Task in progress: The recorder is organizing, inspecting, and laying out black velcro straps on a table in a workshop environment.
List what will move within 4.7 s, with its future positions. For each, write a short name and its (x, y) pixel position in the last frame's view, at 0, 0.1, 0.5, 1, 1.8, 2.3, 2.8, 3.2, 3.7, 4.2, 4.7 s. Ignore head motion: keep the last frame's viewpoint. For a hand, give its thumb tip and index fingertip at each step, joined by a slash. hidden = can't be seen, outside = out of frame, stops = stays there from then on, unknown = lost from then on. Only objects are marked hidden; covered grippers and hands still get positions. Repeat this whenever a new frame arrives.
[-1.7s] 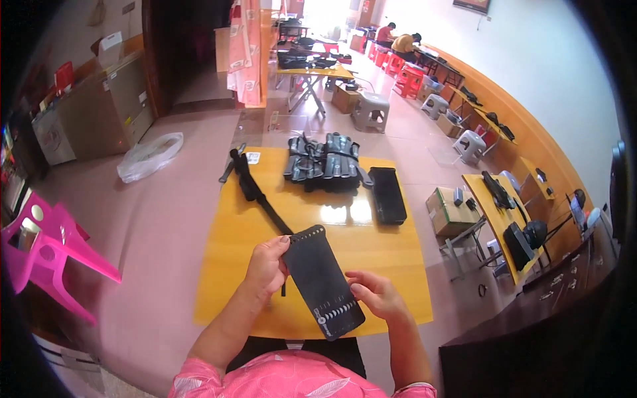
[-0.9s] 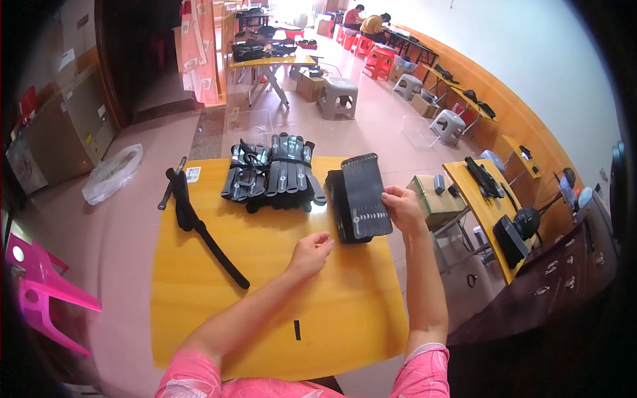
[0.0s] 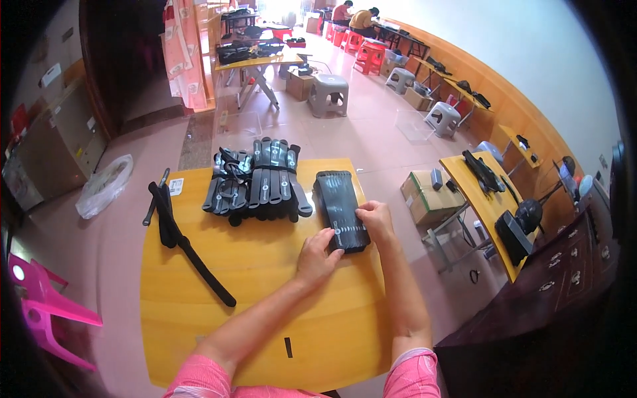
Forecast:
narrow stack of black velcro straps: (207, 275) (207, 275) (207, 275) (207, 275) (203, 270) (203, 269) (199, 267) (193, 269) (187, 324) (232, 334) (206, 364)
loose bunch of black velcro straps: (165, 216) (165, 216) (165, 216) (165, 216) (165, 216) (165, 216) (169, 204) (181, 202) (190, 197) (187, 213) (187, 213)
single gray-black strap with buckle: (153, 201) (153, 201) (153, 201) (153, 201) (153, 201) (158, 201) (157, 202) (156, 216) stops
left hand: (341, 254)/(333, 232) (341, 253)/(332, 231) (306, 286)/(305, 266) unknown
right hand: (357, 211)/(359, 211) (358, 210)/(359, 211) (377, 220)/(378, 216) (260, 312)/(259, 301) (221, 296)/(230, 289) (223, 297)/(232, 290) (212, 300)/(222, 292) (211, 298)/(224, 300) (198, 335)/(202, 347) (248, 349)/(243, 354) (251, 391)/(242, 379)

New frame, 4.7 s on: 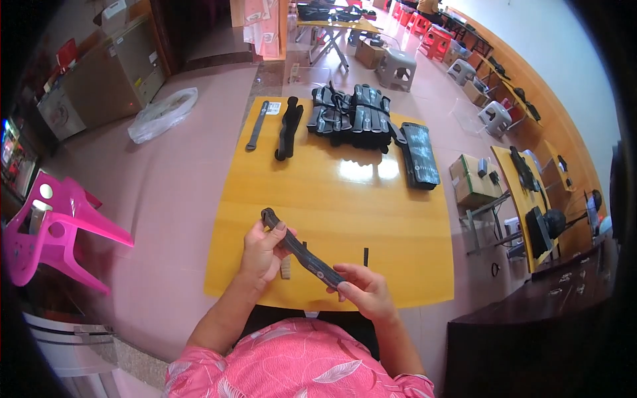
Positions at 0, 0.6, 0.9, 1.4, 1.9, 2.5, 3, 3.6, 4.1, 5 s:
narrow stack of black velcro straps: (302, 254) (309, 263) (318, 269) (300, 265) (306, 268) (308, 269) (326, 276) (317, 274) (321, 276) (339, 280)
left hand: (281, 223)/(280, 223) (311, 266)/(318, 266) (312, 278)/(326, 275) (308, 281)/(310, 260) (317, 288)/(319, 266) (319, 291)/(320, 270) (321, 314)/(333, 292) (314, 305)/(328, 289) (313, 315)/(326, 301) (331, 329)/(336, 301)
right hand: (341, 283)/(331, 273) (330, 305)/(333, 287) (331, 318)/(325, 306) (321, 316)/(315, 300) (330, 320)/(326, 309) (330, 320)/(328, 316) (333, 310)/(335, 308) (324, 322)/(323, 313) (317, 329)/(316, 323) (342, 316)/(344, 305)

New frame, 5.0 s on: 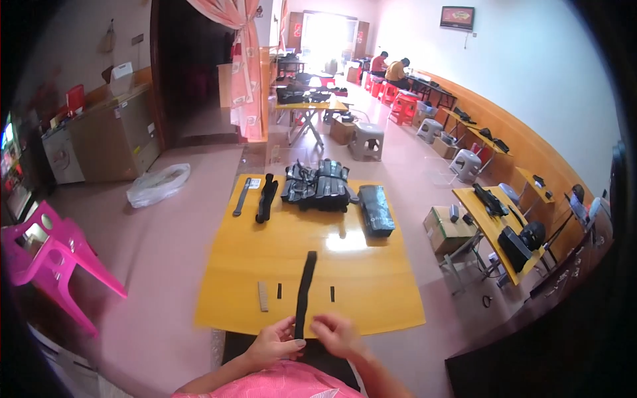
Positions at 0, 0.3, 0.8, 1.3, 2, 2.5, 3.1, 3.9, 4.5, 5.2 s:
narrow stack of black velcro straps: (303, 298) (315, 309) (292, 304) (277, 290) (307, 292) (305, 296) (296, 285) (291, 284) (289, 280) (309, 291)
left hand: (302, 341)/(306, 321) (313, 355)/(316, 334) (290, 321)/(286, 289) (280, 301)/(270, 277) (307, 327)/(315, 307) (299, 317)/(302, 304) (300, 323)/(305, 306) (301, 322)/(298, 301) (298, 321)/(298, 302) (308, 332)/(315, 311)
right hand: (311, 330)/(311, 322) (315, 312)/(311, 301) (313, 313)/(303, 297) (294, 300)/(285, 285) (313, 327)/(311, 324) (304, 328)/(306, 324) (305, 331)/(304, 326) (300, 326)/(305, 326) (300, 324)/(304, 325) (307, 283)/(305, 277)

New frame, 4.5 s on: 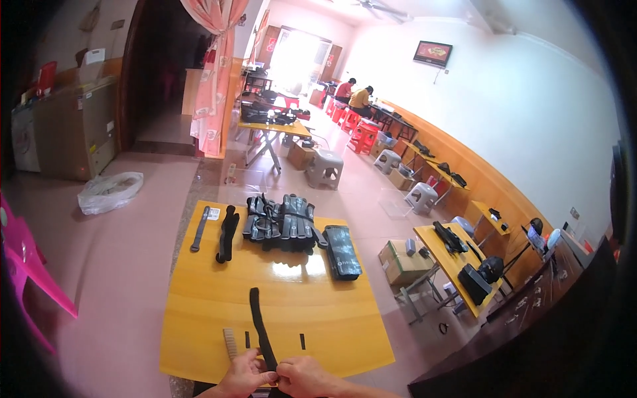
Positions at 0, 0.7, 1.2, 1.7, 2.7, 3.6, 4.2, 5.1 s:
narrow stack of black velcro straps: (262, 333) (285, 346) (262, 354) (262, 330) (274, 339) (273, 340) (278, 346) (285, 350)
left hand: (273, 373)/(271, 353) (287, 385)/(291, 364) (260, 359)/(262, 349) (260, 360)/(259, 350) (274, 366)/(275, 355) (275, 374)/(282, 364) (275, 378)/(281, 368) (276, 387)/(281, 373)
right hand: (281, 381)/(284, 380) (284, 339)/(280, 331) (279, 365)/(264, 352) (261, 359)/(263, 351) (280, 376)/(278, 375) (281, 384)/(285, 379) (284, 386)/(283, 384) (280, 391)/(282, 386)

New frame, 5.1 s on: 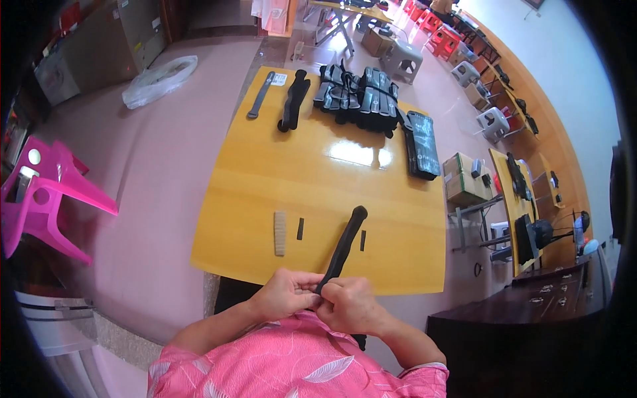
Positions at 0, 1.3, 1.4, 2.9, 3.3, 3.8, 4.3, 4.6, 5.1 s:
narrow stack of black velcro straps: (341, 251) (342, 246) (345, 248) (374, 275) (334, 258) (387, 264) stops
single black velcro strap: hidden hidden hidden (500, 227) (546, 241) (386, 209) (350, 181) (346, 213) (346, 218)
left hand: (320, 298)/(330, 280) (317, 293)/(328, 286) (320, 290)/(330, 284) (331, 290)/(334, 290) (305, 244)/(299, 247) (328, 242)/(333, 227) (343, 227)/(347, 216) (343, 230)/(353, 218) (335, 230)/(347, 216)
right hand: (324, 305)/(328, 299) (320, 302)/(329, 295) (322, 300)/(329, 294) (520, 240)/(519, 249) (565, 243)/(560, 245) (391, 201)/(386, 198) (350, 227)/(340, 214) (348, 220)/(347, 210) (349, 223)/(343, 227)

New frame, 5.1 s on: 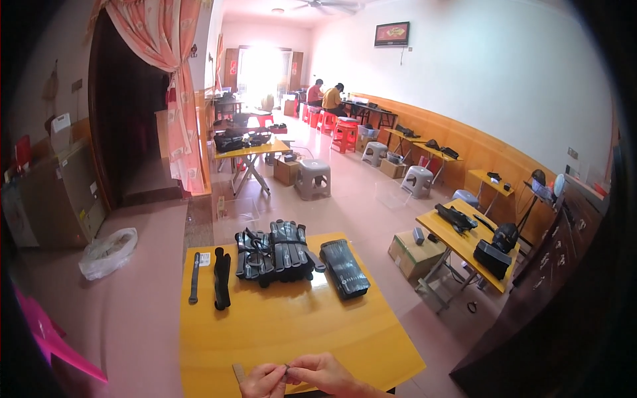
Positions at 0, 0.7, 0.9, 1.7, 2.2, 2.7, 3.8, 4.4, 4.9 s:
single black velcro strap: (287, 369) (284, 378) (326, 367) (295, 360) (305, 359) (284, 356) (299, 361) (289, 360) (285, 358)
left hand: (282, 380)/(284, 370) (285, 387)/(285, 378) (281, 388)/(283, 380) (279, 389)/(281, 387) (274, 385)/(278, 383) (276, 385)/(279, 386) (281, 396)/(283, 392) (277, 390)/(277, 380) (280, 391)/(279, 388)
right hand: (291, 371)/(289, 375) (287, 380)/(284, 380) (289, 382)/(287, 383) (286, 393)/(288, 391) (281, 388)/(286, 387) (283, 386)/(284, 384) (289, 395)/(287, 392) (284, 384)/(282, 383) (287, 384)/(289, 383)

